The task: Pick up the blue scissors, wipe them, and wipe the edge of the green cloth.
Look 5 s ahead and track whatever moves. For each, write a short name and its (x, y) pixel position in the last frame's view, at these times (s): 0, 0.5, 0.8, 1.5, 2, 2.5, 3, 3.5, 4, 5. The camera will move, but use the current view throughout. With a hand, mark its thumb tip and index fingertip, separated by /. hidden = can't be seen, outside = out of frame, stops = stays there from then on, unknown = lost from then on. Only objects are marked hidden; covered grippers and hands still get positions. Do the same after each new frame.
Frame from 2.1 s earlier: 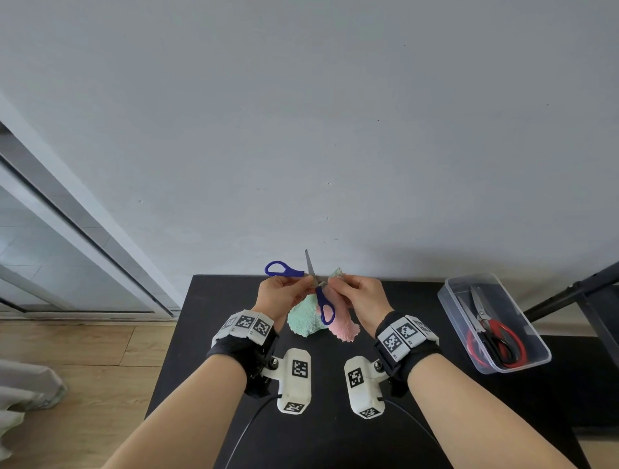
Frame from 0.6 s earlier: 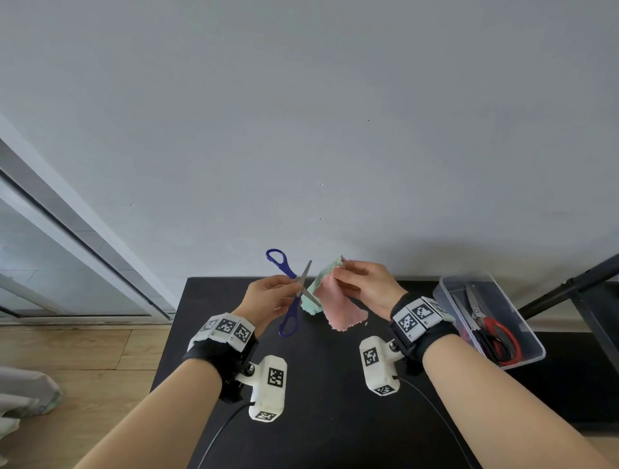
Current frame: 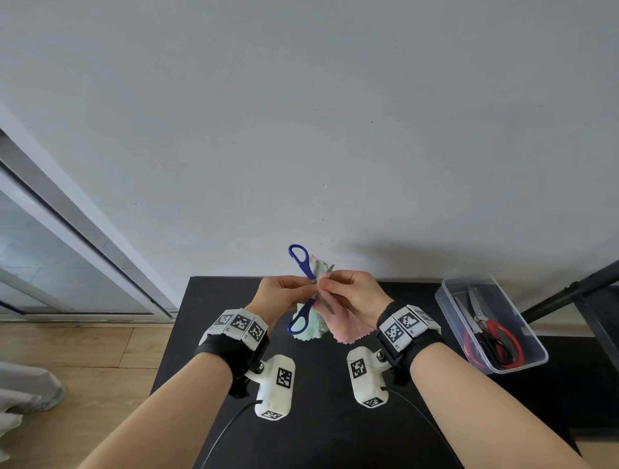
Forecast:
blue scissors: (310, 286) (310, 292) (302, 295) (304, 303) (306, 304) (307, 308) (291, 301) (294, 304) (294, 302) (307, 324)
green and pink cloth: (331, 313) (324, 317) (332, 302) (322, 334) (326, 337) (333, 337) (335, 332) (334, 332) (333, 330) (328, 319)
left hand: (315, 289)/(316, 287) (316, 294)/(316, 292) (309, 297)/(310, 297) (308, 308)/(307, 306) (310, 306)/(309, 306) (308, 309)/(309, 310) (292, 305)/(292, 305) (291, 326)/(298, 310) (292, 307)/(297, 310) (301, 314)/(298, 319)
right hand: (319, 283)/(314, 281) (326, 280)/(322, 283) (338, 271)/(335, 275) (315, 302)/(312, 296) (315, 303)/(315, 304) (328, 302)/(328, 303) (335, 293)/(334, 294) (342, 293)/(339, 292) (342, 289)/(338, 288) (320, 301)/(315, 296)

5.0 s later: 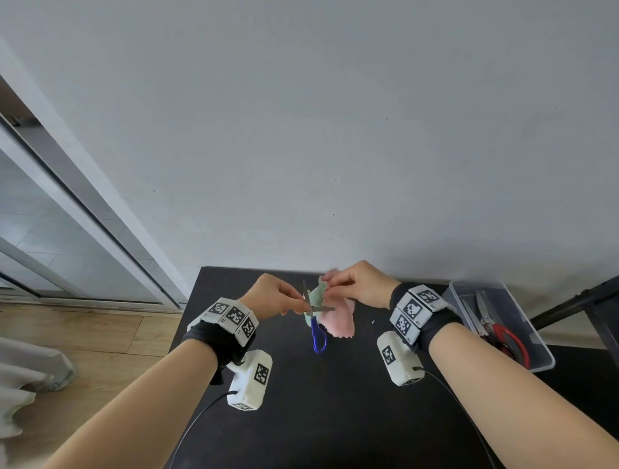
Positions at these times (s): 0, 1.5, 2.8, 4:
blue scissors: (313, 314) (312, 284) (312, 276) (283, 277)
green and pink cloth: (334, 311) (324, 325) (318, 305) (327, 313)
left hand: (308, 305)/(305, 309) (314, 286)/(312, 283) (316, 280)/(317, 279) (287, 280)/(284, 276)
right hand: (327, 293)/(323, 288) (322, 289)/(320, 291) (318, 269)/(316, 270) (321, 297)/(326, 292)

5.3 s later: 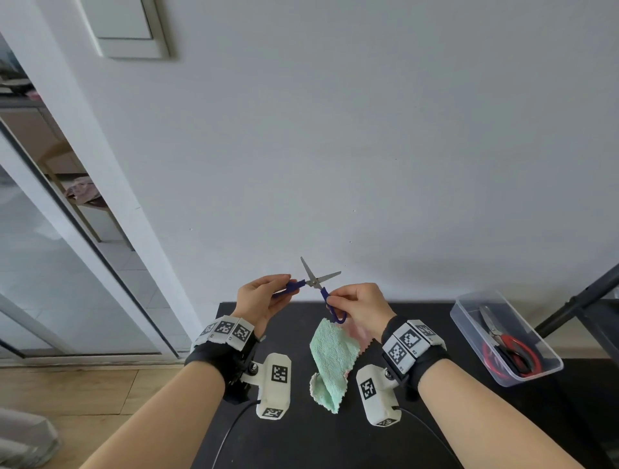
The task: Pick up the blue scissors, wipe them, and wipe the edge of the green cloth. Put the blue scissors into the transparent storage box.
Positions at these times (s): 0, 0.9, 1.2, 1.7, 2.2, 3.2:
blue scissors: (314, 285) (320, 290) (320, 291) (355, 307) (431, 315) (505, 345)
green and pink cloth: (336, 358) (336, 361) (335, 362) (338, 364) (341, 388) (373, 340)
left hand: (286, 280)/(289, 279) (315, 303)/(321, 296) (315, 305)/(319, 299) (352, 314)/(351, 312) (420, 324)/(423, 324) (484, 346)/(489, 350)
right hand: (330, 301)/(327, 303) (325, 293)/(325, 293) (326, 304)/(323, 292) (357, 323)/(356, 305) (434, 331)/(433, 315) (505, 351)/(510, 347)

